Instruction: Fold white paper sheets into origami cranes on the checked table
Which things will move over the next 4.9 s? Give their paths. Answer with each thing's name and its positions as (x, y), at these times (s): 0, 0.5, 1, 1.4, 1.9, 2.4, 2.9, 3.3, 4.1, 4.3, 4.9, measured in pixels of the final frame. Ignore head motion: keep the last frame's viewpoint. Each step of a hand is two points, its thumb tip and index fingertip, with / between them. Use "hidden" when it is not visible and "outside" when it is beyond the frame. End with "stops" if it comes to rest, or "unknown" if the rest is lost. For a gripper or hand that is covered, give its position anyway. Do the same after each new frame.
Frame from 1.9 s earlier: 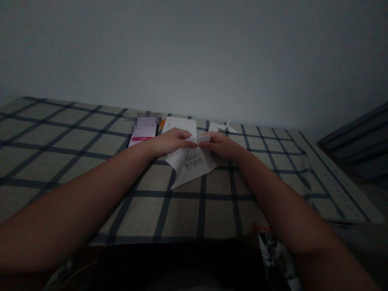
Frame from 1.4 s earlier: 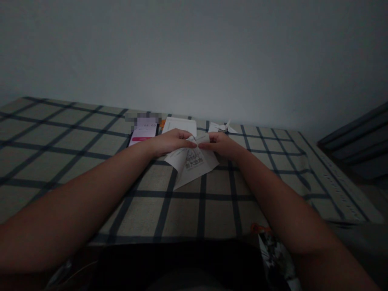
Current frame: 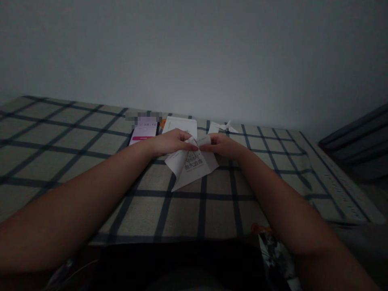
white printed paper sheet: (192, 162) (192, 160) (196, 147) (193, 148) (195, 150) (195, 151) (193, 151) (193, 152) (195, 156) (194, 158) (193, 160)
left hand: (198, 151)/(197, 152) (199, 142)/(199, 145) (197, 131)/(199, 133) (200, 141)/(200, 139) (198, 142)/(197, 143) (199, 141)/(198, 143) (199, 141)/(193, 144) (199, 141)/(195, 145) (199, 140)/(194, 145) (200, 142)/(194, 148) (201, 147)/(192, 152)
right hand: (200, 150)/(197, 148) (200, 149)/(198, 146) (202, 137)/(200, 133) (201, 139)/(198, 137) (201, 138)/(198, 135) (200, 139)/(199, 137) (200, 141)/(198, 139) (200, 142)/(197, 139) (200, 139)/(200, 140) (201, 137)/(203, 141) (201, 134)/(203, 139)

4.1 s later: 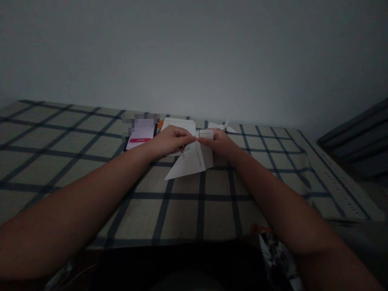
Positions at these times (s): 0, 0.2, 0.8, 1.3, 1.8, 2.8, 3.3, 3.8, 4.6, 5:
white printed paper sheet: (193, 157) (192, 159) (191, 161) (190, 150) stops
left hand: (197, 140)/(192, 146) (198, 142)/(192, 149) (199, 148)/(190, 153) (193, 139)/(191, 142) (196, 143)/(194, 145) (195, 142)/(194, 142) (195, 139)/(193, 141) (195, 142)/(194, 142) (196, 142)/(197, 142) unknown

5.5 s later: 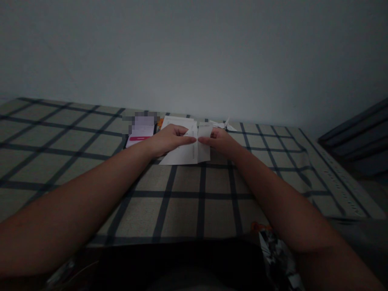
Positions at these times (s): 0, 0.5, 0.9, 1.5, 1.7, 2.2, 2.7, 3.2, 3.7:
white printed paper sheet: (190, 149) (190, 148) (189, 147) (190, 146) (190, 146) (191, 146) (191, 144) (190, 143) (191, 135)

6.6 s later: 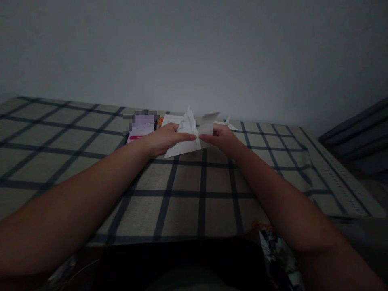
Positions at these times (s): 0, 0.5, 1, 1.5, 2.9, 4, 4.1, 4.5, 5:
white printed paper sheet: (190, 133) (191, 134) (190, 134) (190, 133) (189, 133) (192, 129) (193, 129) (196, 124) (198, 129)
left hand: (196, 139)/(196, 136) (198, 140)/(197, 135) (197, 139)/(196, 135) (196, 139)/(196, 134) (195, 143)/(195, 133) (196, 138)/(197, 132) (196, 138)/(197, 133) (195, 133)/(192, 109) (200, 133)/(199, 131)

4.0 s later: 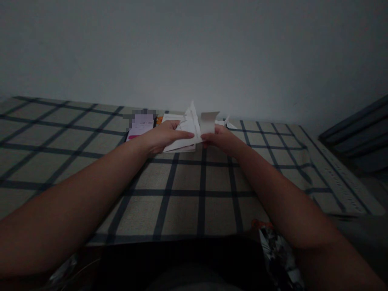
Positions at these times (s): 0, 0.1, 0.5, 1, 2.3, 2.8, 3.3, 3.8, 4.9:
white printed paper sheet: (191, 129) (192, 128) (195, 123) (197, 128) (194, 139) (194, 141) stops
left hand: (195, 137)/(196, 131) (195, 137)/(196, 132) (194, 132)/(191, 108) (200, 132)/(198, 130) (195, 136)/(187, 142) (195, 137)/(188, 143) (195, 137)/(189, 144) (194, 136)/(190, 142) (194, 138)/(192, 140)

